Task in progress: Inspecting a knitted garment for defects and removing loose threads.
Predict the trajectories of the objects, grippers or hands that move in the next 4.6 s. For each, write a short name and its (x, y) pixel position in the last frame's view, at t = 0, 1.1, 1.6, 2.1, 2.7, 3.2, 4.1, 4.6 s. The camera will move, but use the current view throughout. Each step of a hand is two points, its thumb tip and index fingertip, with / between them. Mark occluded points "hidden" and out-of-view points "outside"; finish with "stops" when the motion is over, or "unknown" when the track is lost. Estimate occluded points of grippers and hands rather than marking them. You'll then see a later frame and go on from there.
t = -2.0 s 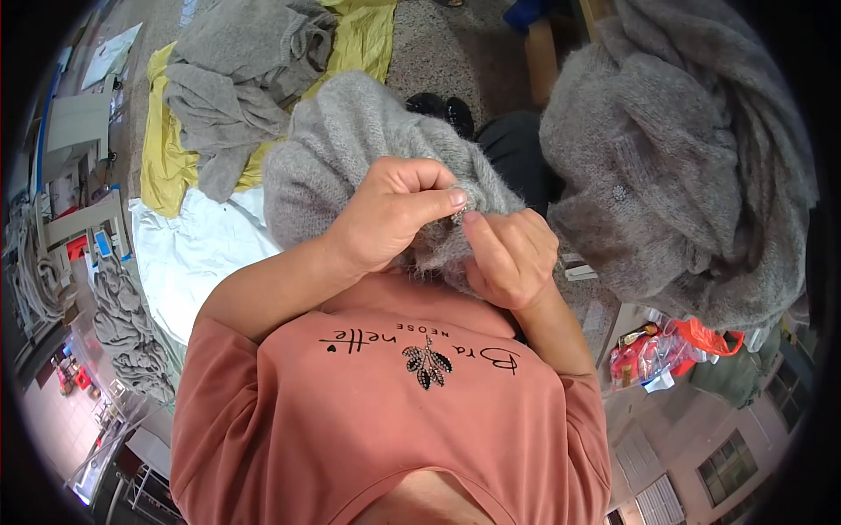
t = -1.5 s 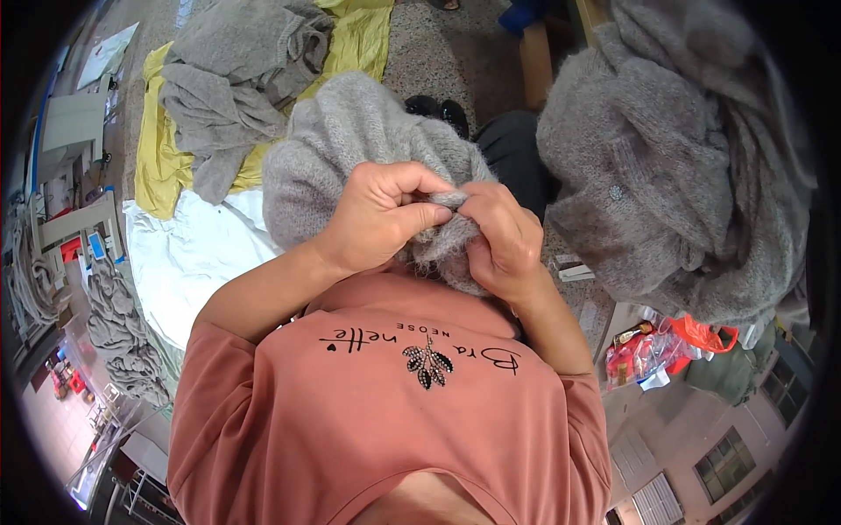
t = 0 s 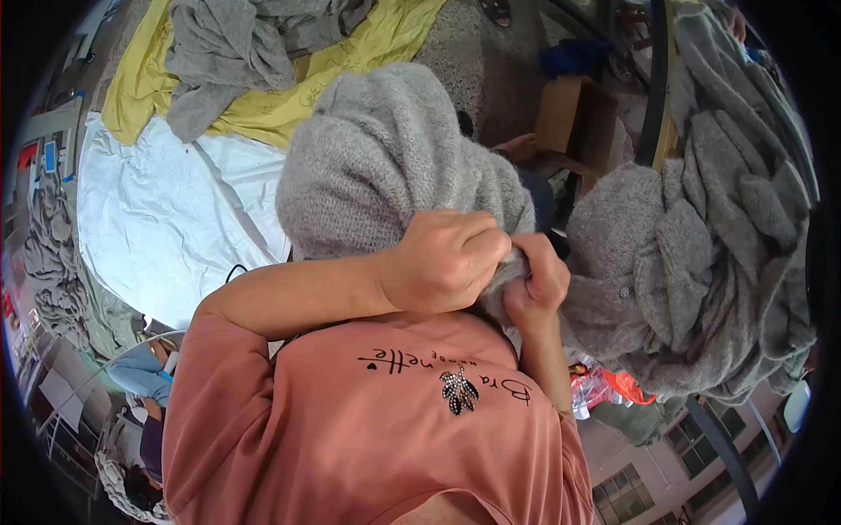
grey fuzzy knitted cardigan: (388, 164) (425, 173) (460, 226) (584, 227) hidden hidden hidden hidden
grey fuzzy knitted cardigan: hidden hidden hidden hidden (790, 315) (758, 321) (630, 340) (509, 304)
left hand: (484, 255)/(492, 252) (470, 313)/(478, 288) (445, 170)/(481, 143) unknown
right hand: (516, 267)/(512, 242) (485, 233)/(485, 209) (534, 349)/(562, 329) (505, 284)/(513, 264) (491, 295)/(499, 285) (567, 325)/(601, 283) (599, 482)/(599, 484) (643, 416)/(628, 423)

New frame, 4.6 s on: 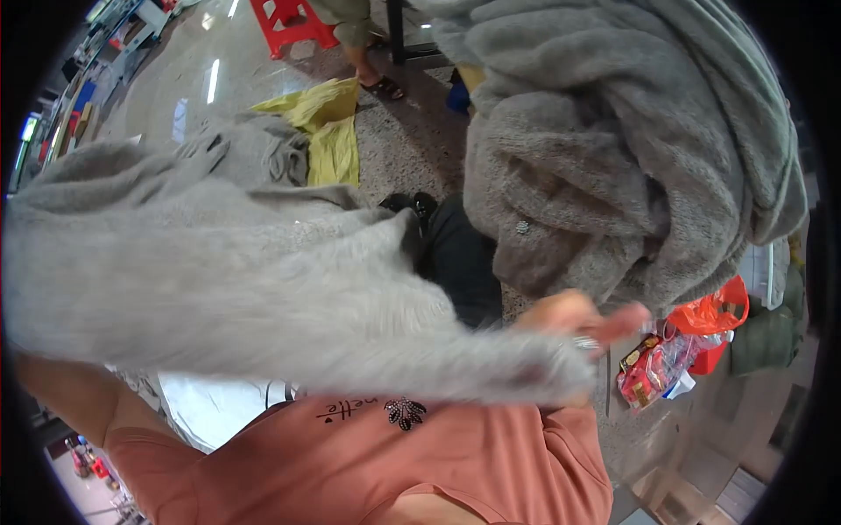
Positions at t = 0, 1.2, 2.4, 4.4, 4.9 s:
grey fuzzy knitted cardigan: (263, 282) (339, 256) (350, 257) (340, 255) (347, 256)
left hand: (95, 202)/(96, 195) (438, 246)/(430, 246) (431, 296)/(446, 281) (408, 279)/(412, 274) (412, 288)/(419, 281)
right hand: (618, 334)/(579, 355) (478, 262)/(475, 253) (481, 283)/(481, 274) (418, 297)/(410, 287) (427, 289)/(423, 278)

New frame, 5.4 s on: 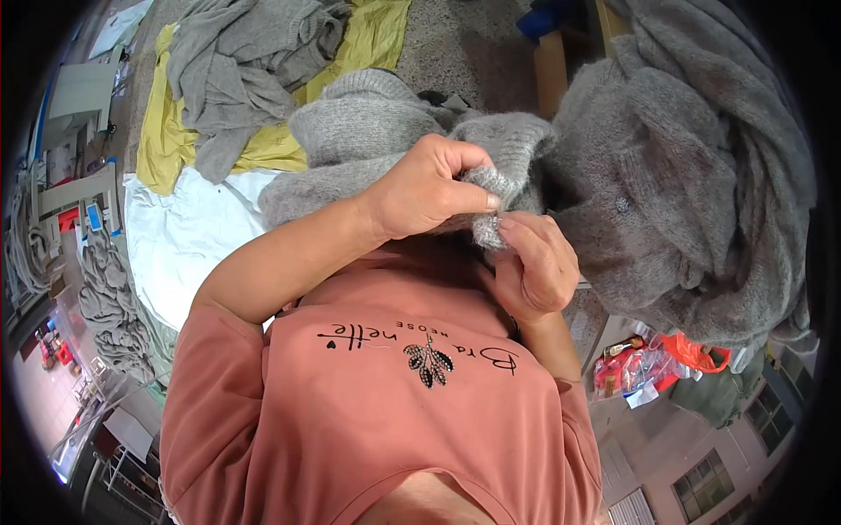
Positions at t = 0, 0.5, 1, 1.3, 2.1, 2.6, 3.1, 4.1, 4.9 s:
left hand: (495, 199)/(502, 202) (482, 208)/(488, 204) (463, 198)/(484, 195) (464, 195)/(489, 191) (475, 203)/(479, 196) (455, 205)/(454, 199) (455, 215)/(457, 210) (459, 213)/(459, 213) (495, 188)/(485, 194)
right hand: (506, 238)/(508, 220) (502, 229)/(501, 213) (496, 220)/(490, 201) (504, 216)/(494, 201) (523, 205)/(520, 194) (472, 216)/(477, 209) (475, 212)/(475, 218) (470, 203)/(473, 206) (515, 271)/(508, 266)

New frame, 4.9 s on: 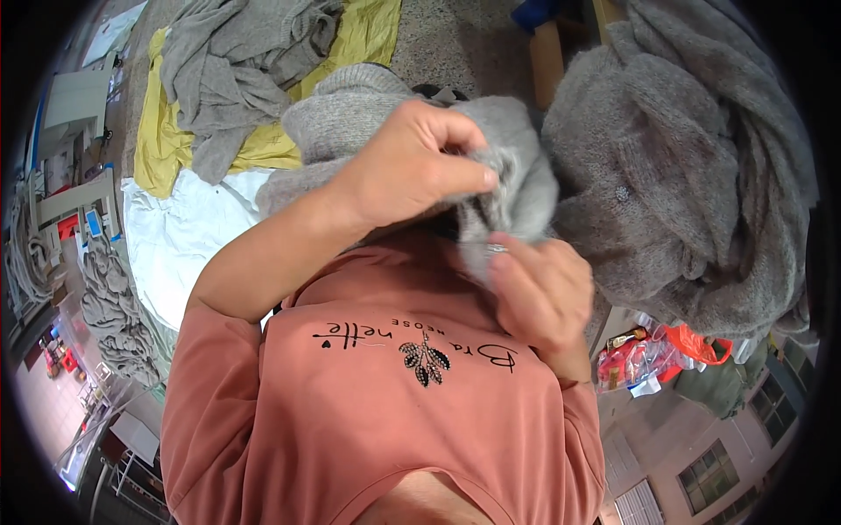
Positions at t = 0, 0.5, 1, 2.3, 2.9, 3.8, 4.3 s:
grey fuzzy knitted cardigan: (388, 138) (387, 137) (384, 133) (391, 149) (396, 151) stops
left hand: (489, 179)/(479, 185) (477, 190)/(473, 189) (461, 188)/(467, 181) (465, 207)/(471, 197) (470, 222)/(476, 214) (374, 197)/(373, 193) (345, 180)/(349, 173)
right hand: (512, 264)/(505, 258) (494, 204)/(495, 192) (490, 202)/(482, 180) (470, 241)/(481, 212) (481, 224)/(484, 205) (539, 206)/(535, 189) (535, 223)/(528, 206)

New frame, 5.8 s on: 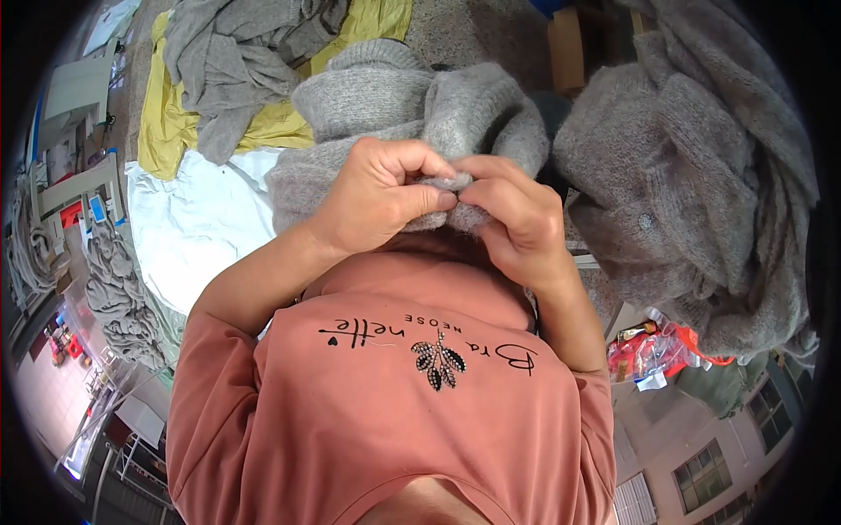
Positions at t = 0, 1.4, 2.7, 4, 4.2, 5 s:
grey fuzzy knitted cardigan: (414, 125) (414, 126) (426, 134) (394, 124) (392, 119) (385, 86)
left hand: (452, 198)/(454, 188) (410, 147)/(417, 139) (386, 115)/(392, 96) (457, 189)/(462, 185) (462, 177)/(462, 173) (455, 143)/(458, 124)
right hand: (495, 212)/(476, 190) (528, 185)/(525, 161) (566, 189)/(562, 160) (491, 209)/(475, 186) (494, 200)/(483, 178) (491, 173)/(487, 153)

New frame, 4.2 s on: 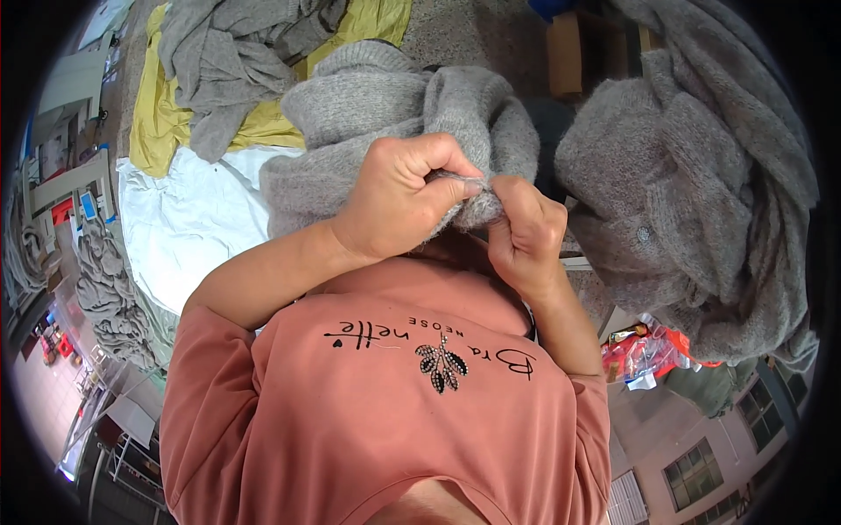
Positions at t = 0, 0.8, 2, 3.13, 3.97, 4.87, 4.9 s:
grey fuzzy knitted cardigan: (401, 129) (395, 95) (425, 123) (433, 114) (440, 121) outside outside
left hand: (470, 191)/(471, 187) (466, 157)/(473, 140) (470, 225)/(470, 210) (480, 189)/(468, 185) (467, 213)/(471, 201) unknown
right hand: (498, 212)/(490, 191) (500, 188)/(496, 168) (500, 227)/(508, 204) (498, 212)/(499, 192) (516, 224)/(516, 192) (455, 231)/(460, 217) (452, 230)/(461, 222)

